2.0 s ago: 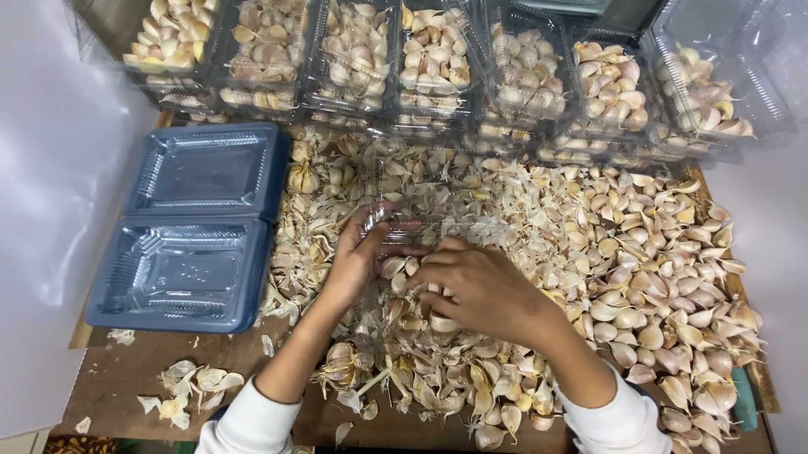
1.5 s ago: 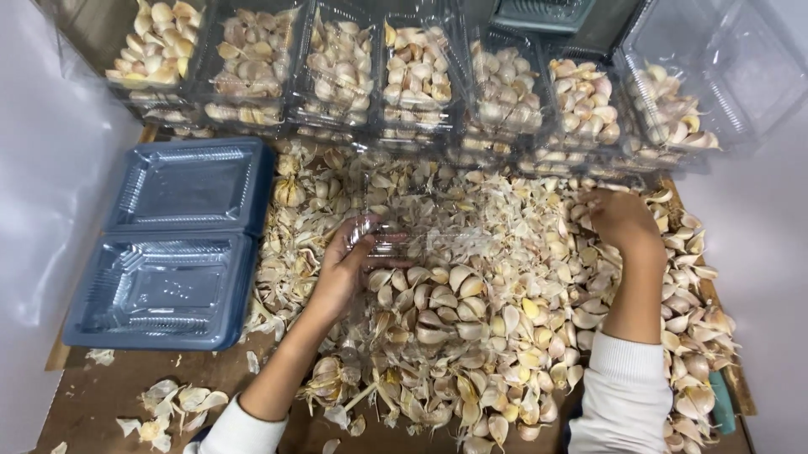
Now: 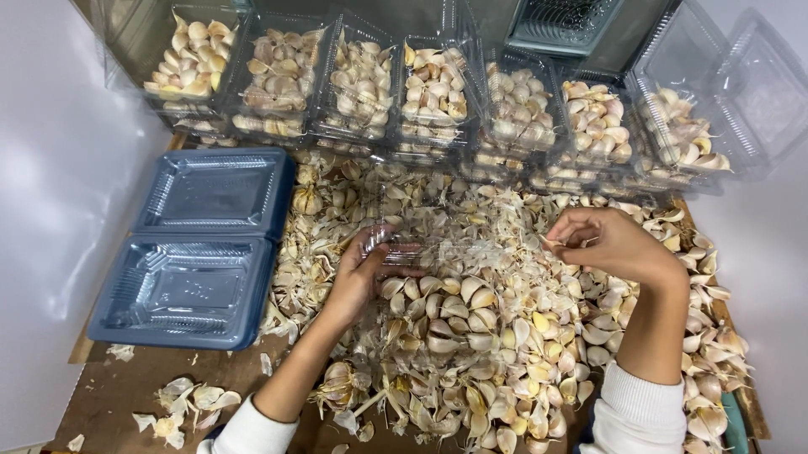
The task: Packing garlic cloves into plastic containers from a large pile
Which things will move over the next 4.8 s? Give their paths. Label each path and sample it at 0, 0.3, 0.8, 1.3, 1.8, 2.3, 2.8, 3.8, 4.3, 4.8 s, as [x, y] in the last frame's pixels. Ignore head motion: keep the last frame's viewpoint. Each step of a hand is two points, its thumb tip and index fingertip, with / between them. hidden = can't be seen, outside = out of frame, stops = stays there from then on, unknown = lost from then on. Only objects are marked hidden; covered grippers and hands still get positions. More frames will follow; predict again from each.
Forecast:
garlic clove: [553, 243] [549, 257] [498, 255] [384, 319] hidden hidden hidden hidden hidden hidden
garlic clove: hidden hidden hidden hidden hidden hidden hidden hidden [545, 254] [465, 273]
right hand: [562, 258]/[547, 247] [548, 268]/[537, 261] [506, 267]/[490, 251] [378, 332]/[380, 318] [386, 336]/[386, 323] [541, 253]/[534, 239] [631, 258]/[622, 253] [600, 261]/[599, 250] [538, 271]/[525, 251] [467, 291]/[448, 273]

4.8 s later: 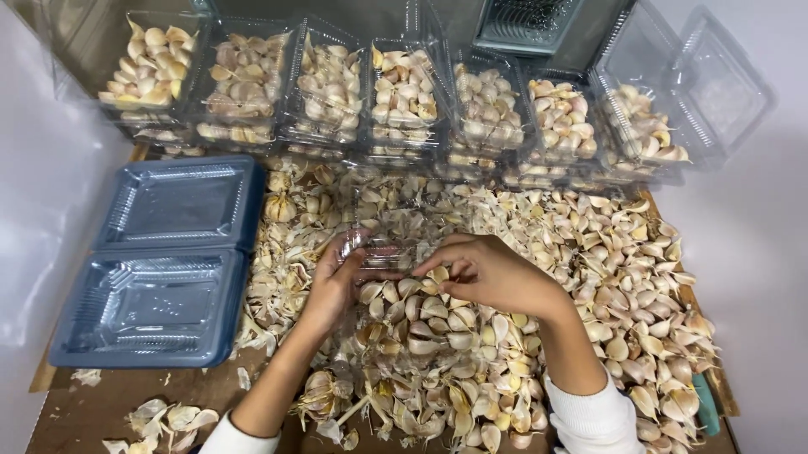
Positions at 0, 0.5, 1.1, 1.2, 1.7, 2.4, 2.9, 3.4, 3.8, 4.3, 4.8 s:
clear clamshell container of garlic: [419, 314] [415, 315] [402, 317] [402, 317] [408, 316] [407, 317] [416, 311] stops
garlic clove: [438, 272] [408, 278] [355, 317] [357, 314] hidden hidden hidden hidden hidden hidden hidden
left hand: [351, 254]/[358, 232] [349, 251]/[353, 231] [361, 258]/[366, 236] [361, 259]/[366, 236] [357, 256]/[362, 231] [360, 248]/[364, 226] [366, 249]/[371, 223] [361, 250]/[364, 226] [364, 247]/[369, 224] [364, 248]/[369, 223] [354, 247]/[363, 224]
right hand: [440, 290]/[421, 273] [414, 296]/[398, 276] [368, 317]/[351, 315] [373, 311]/[356, 310] [388, 307]/[377, 320] [410, 303]/[391, 312] [622, 259]/[611, 251] [619, 238]/[598, 222] [622, 247]/[616, 225] [602, 244]/[604, 231] [607, 233]/[612, 225]

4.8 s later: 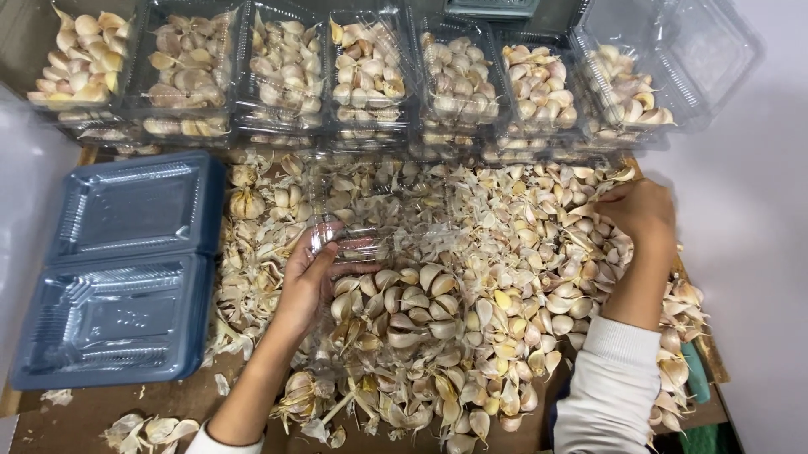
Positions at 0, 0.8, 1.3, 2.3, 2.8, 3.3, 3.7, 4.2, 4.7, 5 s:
clear clamshell container of garlic: [394, 304] [398, 307] [394, 308] [390, 308] [388, 309] [389, 310] [381, 297] [344, 274] [337, 274] [344, 272]
left hand: [325, 244]/[333, 219] [321, 248]/[325, 225] [327, 247]/[331, 222] [329, 250]/[331, 221] [273, 238]/[333, 224] [317, 253]/[343, 225] [327, 270]/[318, 220] [277, 246]/[270, 203] [268, 240]/[262, 203] [220, 233]/[219, 197]
right hand: [593, 207]/[598, 197] [382, 283]/[374, 268] [376, 281]/[365, 272] [507, 183]/[494, 175] [483, 174]/[451, 189] [438, 287]/[448, 252] [428, 272]/[433, 238] [408, 233]/[405, 220] [374, 245]/[370, 214] [396, 237]/[377, 211]

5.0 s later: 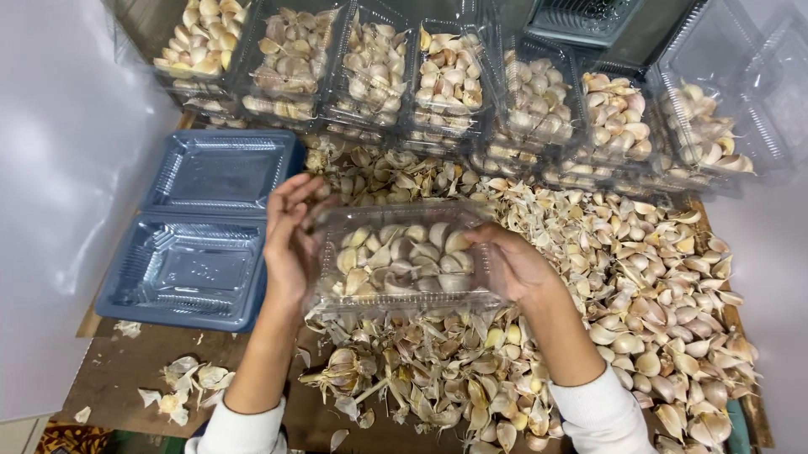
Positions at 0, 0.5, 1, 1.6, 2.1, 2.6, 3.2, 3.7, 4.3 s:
clear clamshell container of garlic: [404, 261] [473, 208] [493, 200] [490, 200] [469, 206] [434, 213] [232, 38] [224, 45] [231, 29]
clear clamshell container of yellowish garlic: [202, 38] [202, 38] [202, 38] [202, 38] [189, 24] [188, 26] [164, 31] stops
left hand: [301, 206]/[303, 174] [298, 129]/[280, 65] [298, 97]/[297, 79] [247, 86]/[224, 39] [165, 77]/outside [207, 130]/[186, 67] [200, 142]/[182, 76] [192, 141]/[181, 91] [183, 146]/[178, 87]
right hand: [461, 236]/[442, 210] [552, 199]/[513, 182] [581, 195]/[541, 173] [563, 198]/[531, 172] [541, 203]/[501, 172] [502, 212]/[475, 178] [254, 23]/[287, 36] [212, 61]/[287, 87] [227, 47]/[286, 70]

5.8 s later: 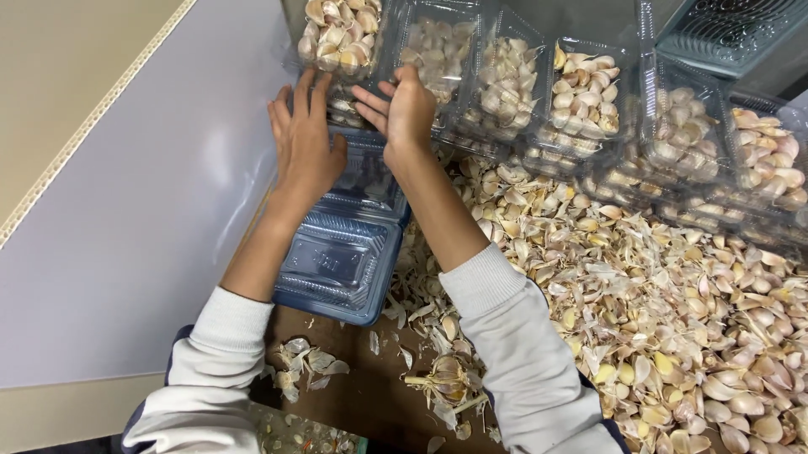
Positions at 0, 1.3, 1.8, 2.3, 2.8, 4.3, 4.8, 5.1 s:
empty clear clamshell container: [336, 214] [336, 214] [333, 213] [342, 197] [501, 195] [495, 169] [501, 174] [499, 175]
left hand: [335, 140]/[326, 76] [409, 202]/[392, 207] [403, 205]/[394, 205] [398, 186]/[391, 180] [551, 157]/[557, 178] [447, 201]/[454, 167] [442, 203]/[447, 168] [442, 204]/[447, 168]
right hand: [397, 76]/[385, 72] [444, 259]/[416, 214] [439, 255]/[415, 226] [441, 255]/[421, 222] [530, 216]/[516, 167] [601, 299]/[588, 280] [568, 285]/[560, 265] [609, 276]/[609, 254]

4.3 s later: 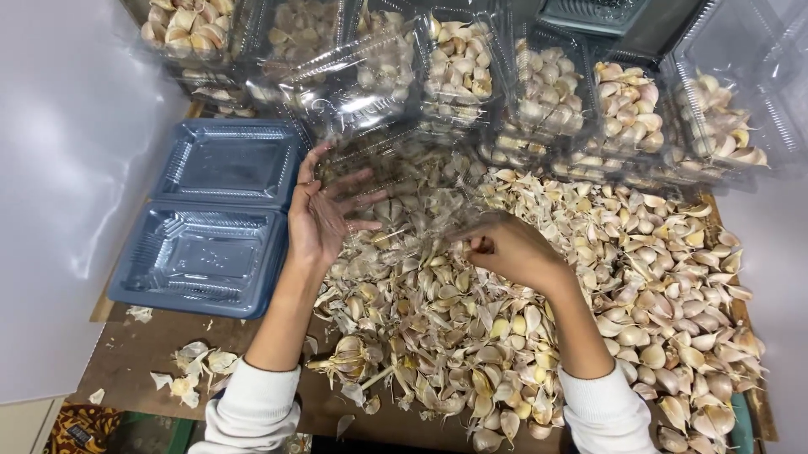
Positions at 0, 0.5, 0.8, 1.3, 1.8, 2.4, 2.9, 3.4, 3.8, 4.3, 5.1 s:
empty clear clamshell container: [372, 145] [378, 149] [376, 151] [417, 171] [392, 165] [390, 160] [388, 154] [379, 151] [382, 151] [420, 184] [387, 157]
garlic clove: hidden hidden hidden hidden hidden hidden hidden [502, 231] [506, 223] [474, 225] hidden
left hand: [317, 181]/[324, 146] [311, 183]/[317, 148] [312, 185]/[317, 148] [344, 186]/[371, 171] [328, 182]/[345, 154] [327, 184]/[341, 153] [325, 182]/[336, 150] [316, 181]/[326, 151] [319, 181]/[329, 153] [352, 185]/[379, 172] [322, 182]/[334, 150]
right hand: [467, 258]/[461, 242] [452, 250]/[447, 232] [488, 236]/[487, 215] [493, 230]/[489, 207] [509, 246]/[507, 244] [474, 264]/[488, 247] [475, 257]/[472, 231] [502, 249]/[493, 225] [512, 238]/[512, 228] [481, 235]/[481, 222] [480, 271]/[470, 247]

